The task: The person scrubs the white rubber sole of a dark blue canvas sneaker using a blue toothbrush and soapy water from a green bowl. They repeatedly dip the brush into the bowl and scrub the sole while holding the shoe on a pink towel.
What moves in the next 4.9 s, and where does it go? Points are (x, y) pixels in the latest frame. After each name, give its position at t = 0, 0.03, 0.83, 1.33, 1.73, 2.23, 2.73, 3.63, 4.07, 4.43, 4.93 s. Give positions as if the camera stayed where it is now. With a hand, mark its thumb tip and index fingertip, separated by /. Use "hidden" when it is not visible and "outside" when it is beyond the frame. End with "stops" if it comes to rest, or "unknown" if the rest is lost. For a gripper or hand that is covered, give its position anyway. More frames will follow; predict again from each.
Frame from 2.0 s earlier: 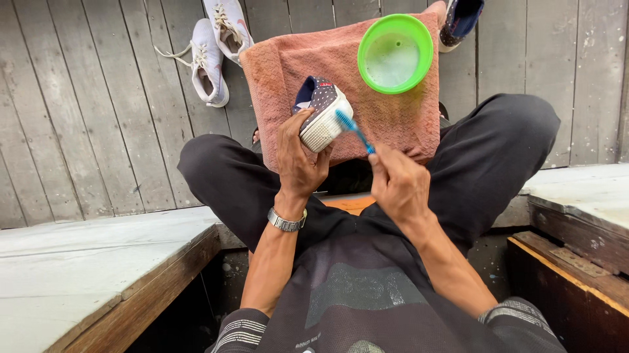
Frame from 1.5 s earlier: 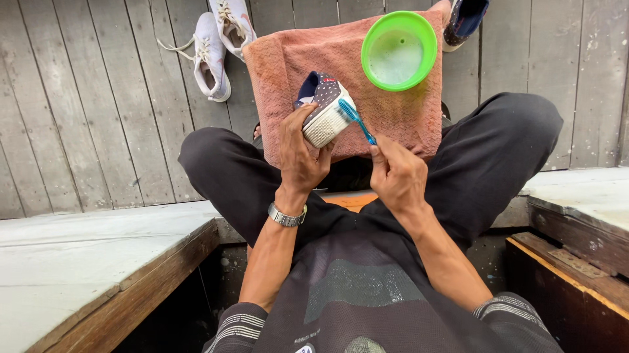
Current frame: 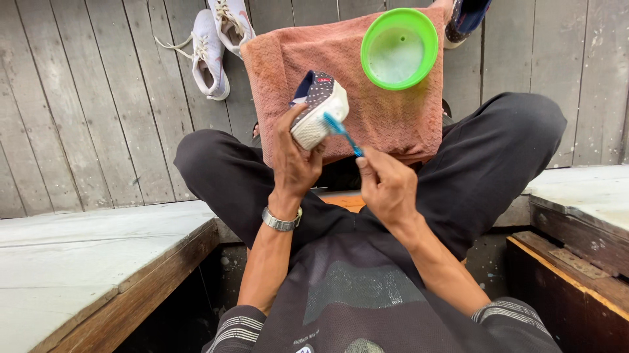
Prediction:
dark blue polka-dot sneaker: (320, 108) (318, 106) (307, 109) (305, 110) (304, 110) (304, 113) (314, 116) stops
blue toothbrush: (344, 134) (339, 135) (324, 133) (331, 128) (327, 132) (331, 119) (350, 115) (343, 122) (352, 116) (353, 116) (357, 114)
left hand: (327, 134)/(299, 105) (325, 133)/(296, 105) (308, 139)/(279, 115) (300, 144)/(273, 119) (301, 141)/(272, 117) (299, 145)/(269, 121) (302, 144)/(275, 114) (292, 140)/(270, 110) (295, 146)/(271, 117) (297, 146)/(273, 115) (299, 146)/(276, 114)
right hand: (361, 155)/(358, 144) (356, 158)/(353, 146) (341, 155)/(339, 145) (346, 151)/(344, 142) (340, 153)/(338, 146) (345, 143)/(340, 136) (358, 138)/(352, 133) (354, 146)/(349, 139) (359, 141)/(353, 135) (360, 139)/(355, 134) (365, 137)/(358, 132)

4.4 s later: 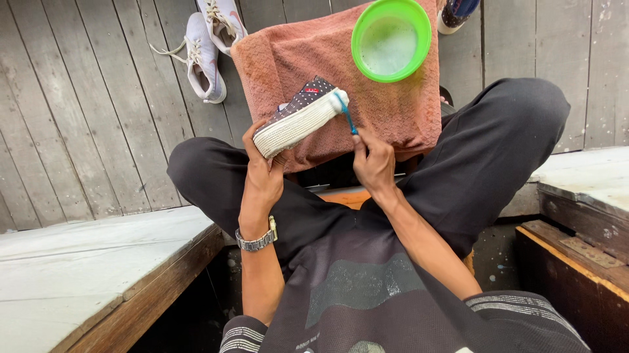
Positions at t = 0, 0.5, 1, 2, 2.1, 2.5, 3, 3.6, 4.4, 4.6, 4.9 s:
blue toothbrush: (347, 113) (352, 109) (351, 113) (355, 111) (345, 120) (340, 124) (342, 127) (343, 120) (365, 109) (350, 117) (348, 116)
left hand: (289, 148)/(262, 117) (290, 147)/(265, 116) (292, 147)/(266, 116) (292, 148)/(266, 117) (291, 146)/(264, 115) (294, 144)/(267, 115) stops
right hand: (356, 135)/(350, 131) (360, 133)/(354, 128) (361, 136)/(355, 130) (362, 132)/(356, 129) (351, 137)/(346, 132) (350, 143)/(344, 138) (353, 149)/(345, 143) (354, 141)/(352, 133) (369, 133)/(363, 129) (357, 141)/(350, 137) (358, 140)/(351, 134)

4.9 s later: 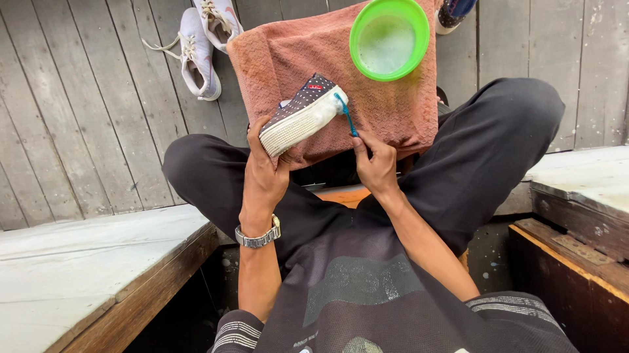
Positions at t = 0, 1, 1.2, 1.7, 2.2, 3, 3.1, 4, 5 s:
blue toothbrush: (347, 114) (350, 118) (333, 131) (349, 130) (346, 128) (356, 127) (366, 123) (354, 120) (355, 124)
left hand: (298, 140)/(266, 109) (306, 142)/(273, 106) (305, 143)/(271, 107) (319, 148)/(286, 112) (321, 146)/(290, 114) stops
right hand: (357, 138)/(350, 132) (360, 143)/(351, 134) (345, 158)/(341, 147) (360, 157)/(358, 145) (361, 154)/(359, 137) (380, 143)/(380, 129) (385, 141)/(387, 127) (370, 146)/(367, 133) (370, 149)/(367, 135)

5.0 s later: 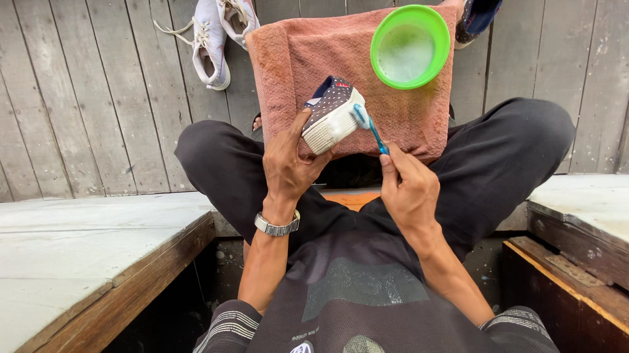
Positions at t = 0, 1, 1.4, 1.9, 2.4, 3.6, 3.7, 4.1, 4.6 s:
dark blue polka-dot sneaker: (332, 114) (331, 112) (334, 113) (335, 114) (332, 114) (332, 113) (333, 112) (331, 114) (352, 115)
blue toothbrush: (372, 128) (353, 144) (368, 130) (355, 142) (350, 145) (354, 138) (367, 124) (343, 141) (375, 126)
left hand: (338, 145)/(309, 110) (338, 146)/(305, 109) (337, 145)/(308, 110) (338, 149)/(310, 113) (339, 149)/(306, 112) (337, 144)/(307, 111) (337, 142)/(306, 110) (334, 142)/(306, 110) (360, 143)/(333, 112)
right hand: (385, 155)/(383, 140) (372, 167)/(369, 151) (383, 156)/(380, 142) (373, 166)/(370, 151) (371, 170)/(368, 154) (372, 164)/(370, 148) (382, 151)/(381, 135) (362, 167)/(360, 150) (388, 155)/(392, 139)

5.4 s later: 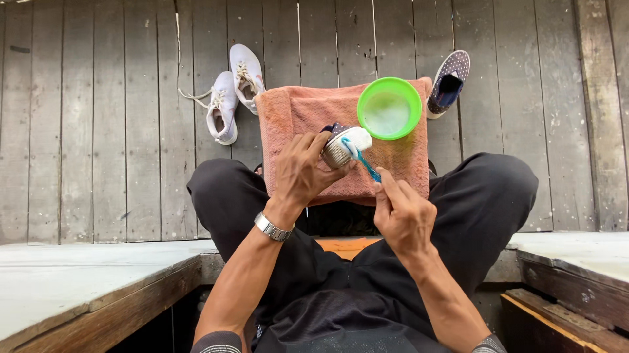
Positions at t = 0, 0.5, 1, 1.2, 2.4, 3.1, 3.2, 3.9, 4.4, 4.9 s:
blue toothbrush: (362, 159) (369, 158) (369, 158) (373, 152) (365, 159) (375, 149) (366, 156) (371, 153) (381, 148) (380, 145)
right hand: (378, 184)/(377, 169) (383, 182)/(382, 168) (385, 183)/(383, 170) (388, 176)/(386, 165) (382, 180)/(379, 166) (386, 176)/(386, 161) (383, 178)/(382, 163) (389, 177)/(386, 162) (393, 171)/(393, 158) (393, 168)/(392, 156)

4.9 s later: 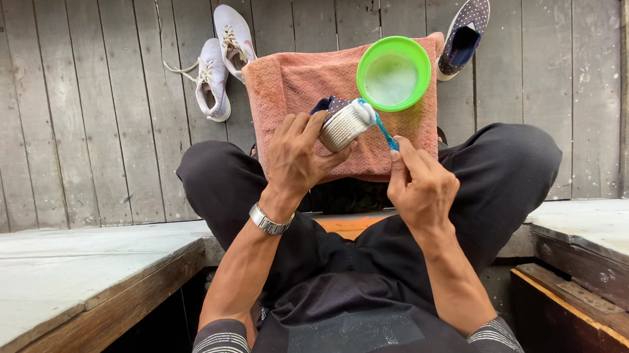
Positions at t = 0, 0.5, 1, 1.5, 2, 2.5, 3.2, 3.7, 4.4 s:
blue toothbrush: (380, 125) (370, 132) (396, 152) (381, 135) (381, 138) (369, 142) (384, 135) (385, 134) (376, 137)
left hand: (352, 144)/(326, 117) (352, 145)/(327, 117) (358, 155)/(337, 120) (345, 147)/(323, 118) stops
right hand: (395, 151)/(394, 137) (385, 161)/(381, 149) (419, 177)/(407, 174) (392, 161)/(381, 162) (395, 164)/(387, 156) (387, 169)/(382, 157) (397, 157)/(392, 144) (398, 157)/(396, 143) (400, 156)/(398, 142)

